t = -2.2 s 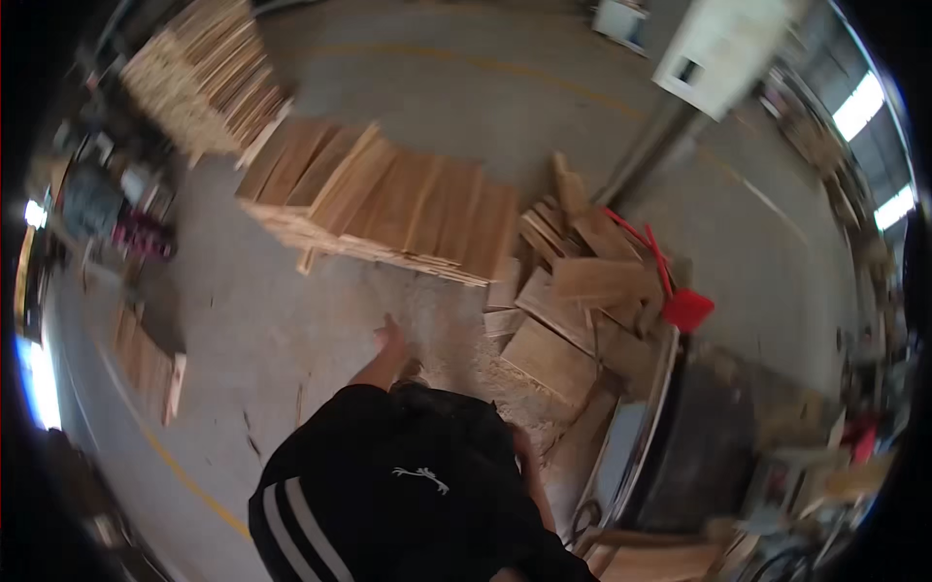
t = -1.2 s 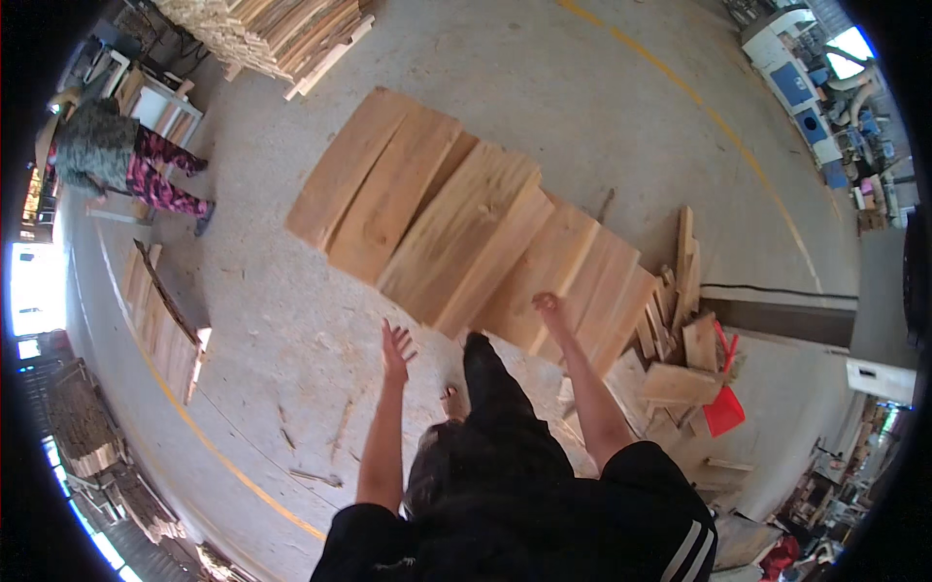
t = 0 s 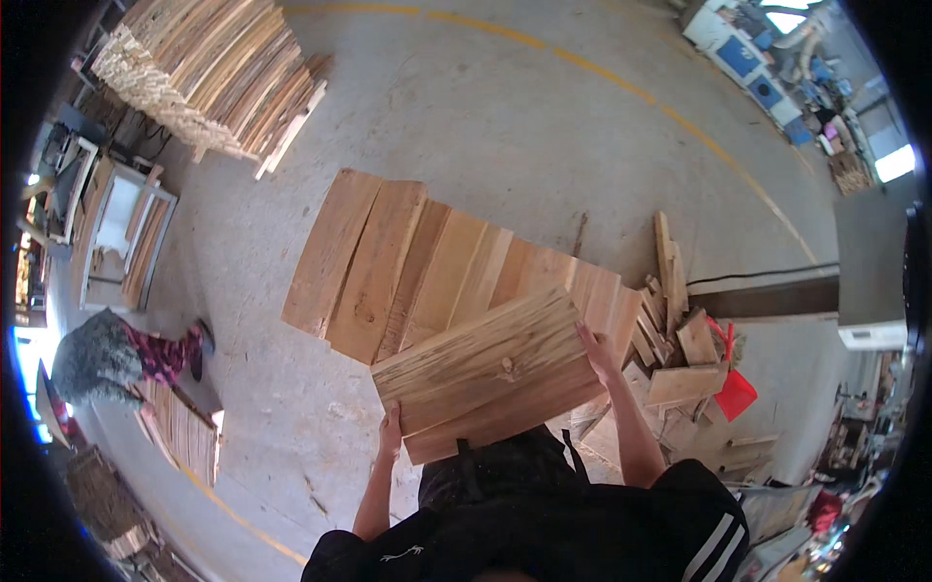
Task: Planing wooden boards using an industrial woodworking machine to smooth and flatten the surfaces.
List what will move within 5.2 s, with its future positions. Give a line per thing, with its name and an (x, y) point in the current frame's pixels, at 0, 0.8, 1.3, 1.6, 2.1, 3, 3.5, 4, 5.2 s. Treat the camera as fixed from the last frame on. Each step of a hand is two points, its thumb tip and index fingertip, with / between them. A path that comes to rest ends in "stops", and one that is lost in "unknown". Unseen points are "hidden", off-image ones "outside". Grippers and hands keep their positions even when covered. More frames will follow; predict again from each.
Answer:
knotty dark-grained wooden board: (478, 361) (526, 515) (585, 571) outside outside outside outside outside (722, 569)
narrow brown board with pale edges: (502, 419) (568, 479) (605, 564) outside outside outside stops
left hand: (395, 401)/(402, 404) (456, 458)/(462, 436) (653, 512)/(642, 496) outside outside outside (743, 567)/(731, 568) (718, 561)/(715, 557) (678, 561)/(719, 546)
right hand: (577, 324)/(575, 342) (591, 558)/(599, 543) outside outside outside outside outside outside (693, 566)/(691, 573)

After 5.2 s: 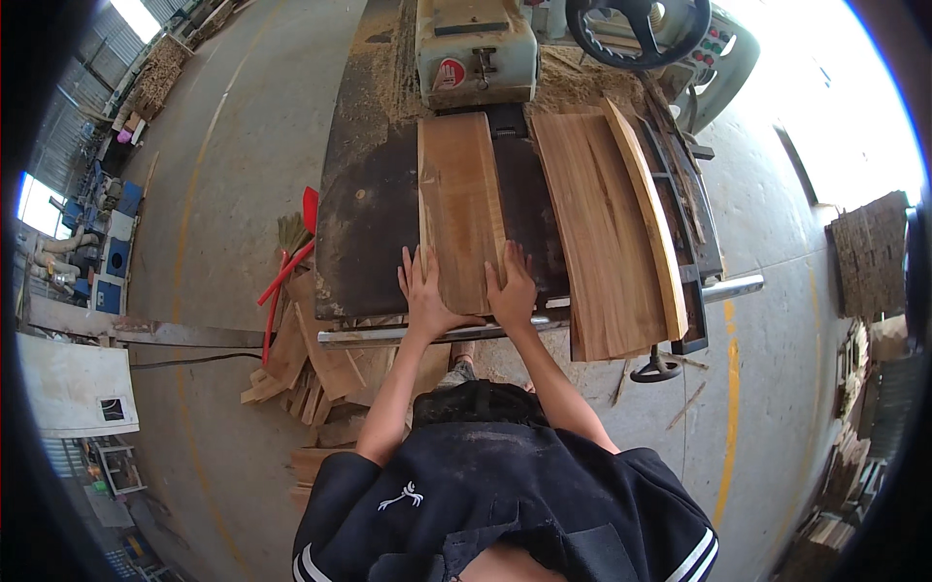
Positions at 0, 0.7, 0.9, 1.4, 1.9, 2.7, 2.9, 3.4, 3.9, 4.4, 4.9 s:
knotty dark-grained wooden board: (460, 212) (452, 155) (446, 148) (455, 137) (455, 137) hidden hidden hidden hidden hidden hidden
narrow brown board with pale edges: (648, 215) (648, 215) (648, 215) (646, 201) (734, 231) (463, 277) (462, 245) (458, 194) (457, 172) (464, 145) (455, 140)
left hand: (481, 319)/(428, 248) (473, 247)/(422, 181) (469, 224)/(421, 163) (450, 247)/(403, 212) (448, 280)/(422, 251) (485, 389)/(438, 322) (483, 356)/(440, 285) (480, 295)/(442, 232) (476, 255)/(442, 195) (468, 207)/(438, 153) (552, 271)/(548, 246)
right hand: (487, 265)/(508, 241) (485, 195)/(498, 179) (479, 171)/(494, 154) (628, 236)/(659, 221) (755, 270)/(749, 278) (491, 317)/(509, 293) (485, 308)/(515, 275) (482, 244)/(503, 223) (482, 202)/(499, 188) (473, 176)/(493, 154) (602, 277)/(635, 260)

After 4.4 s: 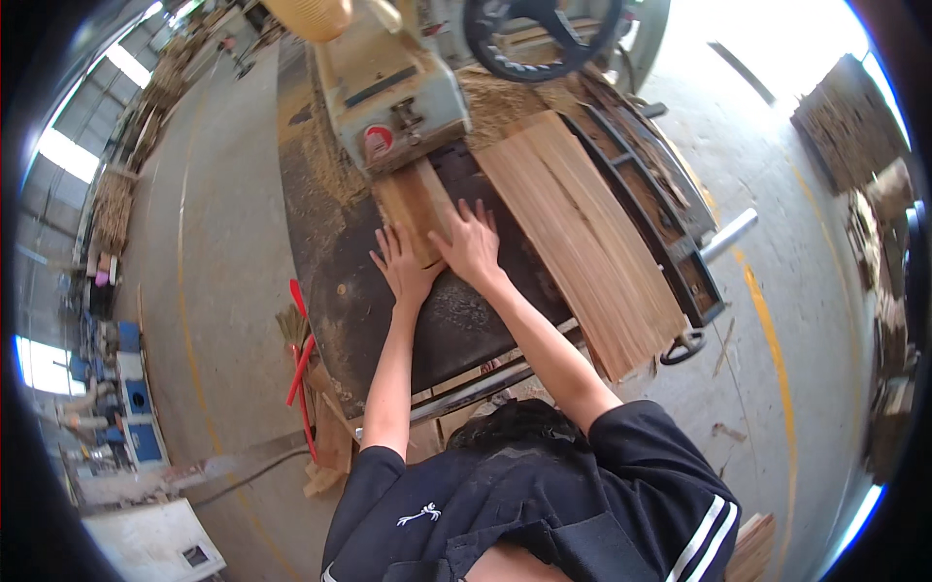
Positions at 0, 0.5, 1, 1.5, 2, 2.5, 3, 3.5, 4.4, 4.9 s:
wide reddish wooden board: (585, 236) (571, 239) (475, 326) (430, 310) (423, 276) (409, 244) (402, 211) (401, 212) (401, 212) hidden
wooden board with bark edge: hidden hidden (583, 223) (583, 223) (583, 223) (583, 223) (583, 223) (582, 211) (478, 340) (459, 296)
left hand: (445, 262)/(395, 222) (548, 305)/(536, 277) (528, 406)/(484, 335) (500, 385)/(430, 340) (492, 359)/(422, 309) (482, 322)/(410, 270) (458, 278)/(393, 234) (447, 305)/(386, 291) (547, 418)/(458, 383) (508, 376)/(450, 331)
right hand: (438, 236)/(449, 206) (598, 291)/(625, 261) (522, 327)/(497, 333) (485, 345)/(495, 311) (475, 310)/(486, 281) (467, 265)/(477, 240) (450, 226)/(455, 201) (560, 286)/(608, 217) (534, 341)/(503, 341) (498, 334)/(505, 303)

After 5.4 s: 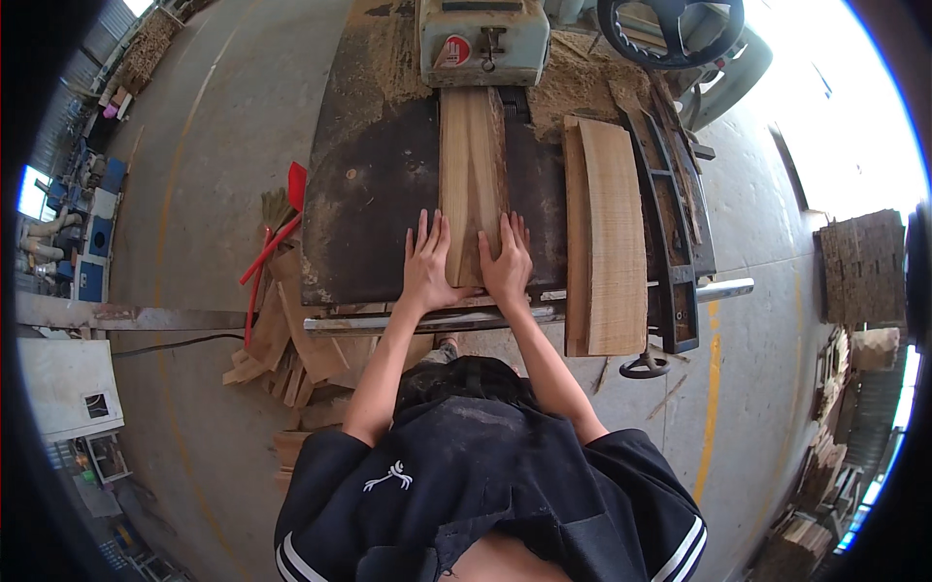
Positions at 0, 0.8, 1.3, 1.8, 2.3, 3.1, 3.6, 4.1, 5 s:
wooden board with bark edge: (473, 183) (484, 121) (474, 112) (474, 112) hidden hidden hidden hidden hidden
narrow pale wooden board: (615, 233) (615, 233) (611, 220) (503, 264) (466, 217) (462, 143) (478, 128) (489, 134) (489, 134)
light brown wooden board: (577, 233) (577, 233) (577, 233) (577, 233) (577, 233) (577, 233) (577, 233) (602, 226) (463, 233)
left hand: (474, 288)/(441, 216) (478, 188)/(450, 129) (460, 243)/(431, 203) (518, 392)/(472, 300) (487, 324)/(449, 249) (482, 239)/(447, 169) (473, 201)/(442, 135) (509, 277)/(481, 220) (470, 335)/(427, 264)
right hand: (485, 233)/(505, 213) (487, 154)/(509, 131) (583, 269)/(634, 242) (533, 266)/(492, 269) (483, 281)/(507, 247) (484, 183)/(499, 166) (497, 200)/(531, 169) (555, 282)/(611, 247) (482, 281)/(497, 252)

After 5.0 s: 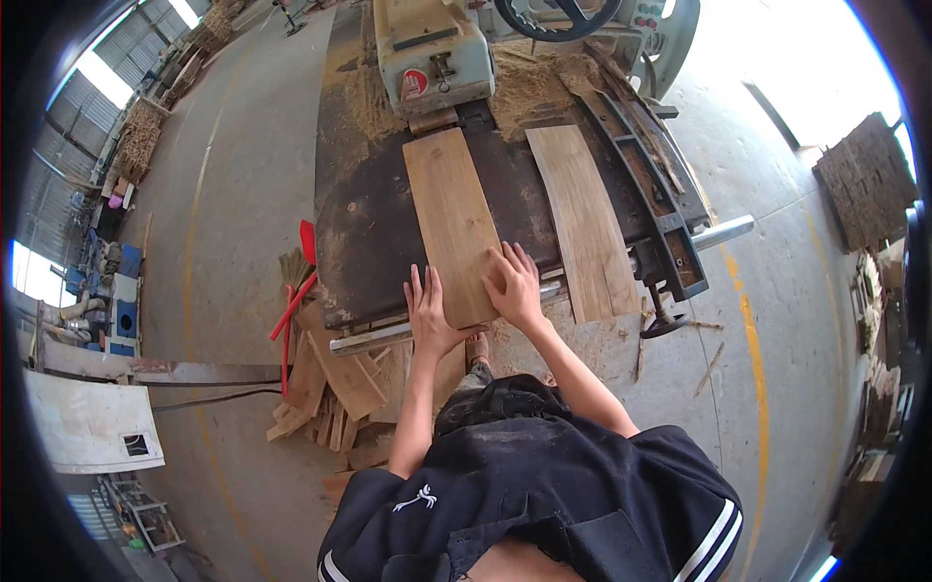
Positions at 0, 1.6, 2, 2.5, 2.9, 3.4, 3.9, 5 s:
light brown wooden board: (454, 226) (437, 149) (434, 129) (434, 129) (434, 129) hidden hidden hidden
tan wooden board: (582, 218) (576, 191) (547, 231) (458, 259) (451, 217) (447, 184) (442, 162) (432, 146)
left hand: (486, 328)/(432, 266) (445, 206)/(401, 161) (537, 346)/(498, 270) (490, 364)/(454, 297) (476, 324)/(447, 260) (477, 280)/(447, 215) (476, 244)/(442, 184) (459, 191)/(409, 171)
right hand: (487, 274)/(495, 244) (532, 261)/(575, 213) (545, 304)/(571, 262) (507, 314)/(509, 292) (485, 281)/(494, 250) (487, 221)/(490, 206) (482, 186)/(484, 176) (480, 266)/(469, 259)

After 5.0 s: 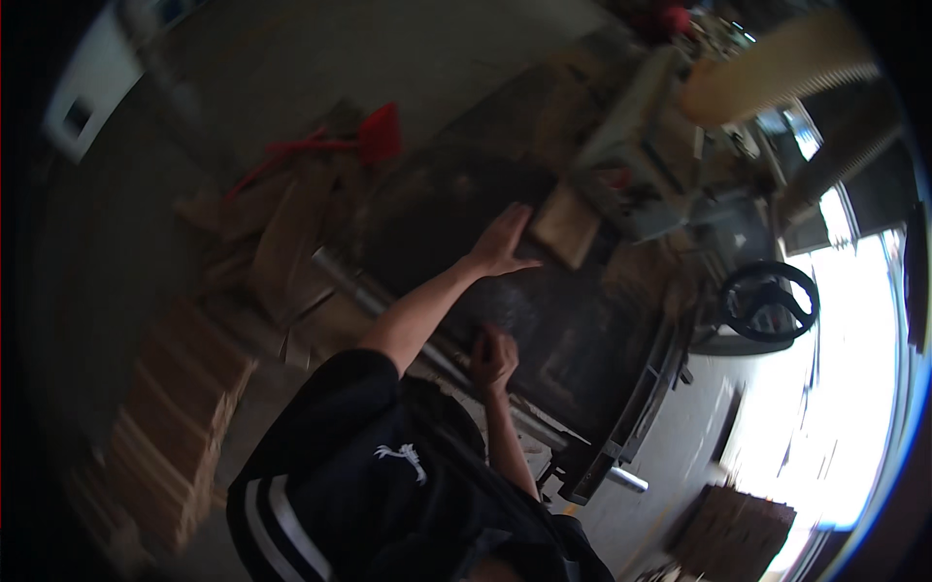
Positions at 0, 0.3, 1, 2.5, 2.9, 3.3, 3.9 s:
left hand: (538, 268)/(530, 209) (450, 347)/(425, 301) (320, 525)/(320, 524) (200, 489)/(209, 489) (209, 497)/(225, 497) (227, 505)/(237, 506) (233, 520)/(239, 516)
right hand: (488, 333)/(489, 321) (496, 319)/(494, 311) (362, 439)/(358, 433) (120, 415)/(127, 405) (125, 413)/(131, 402) (146, 402)/(155, 394) (159, 406)/(172, 400)

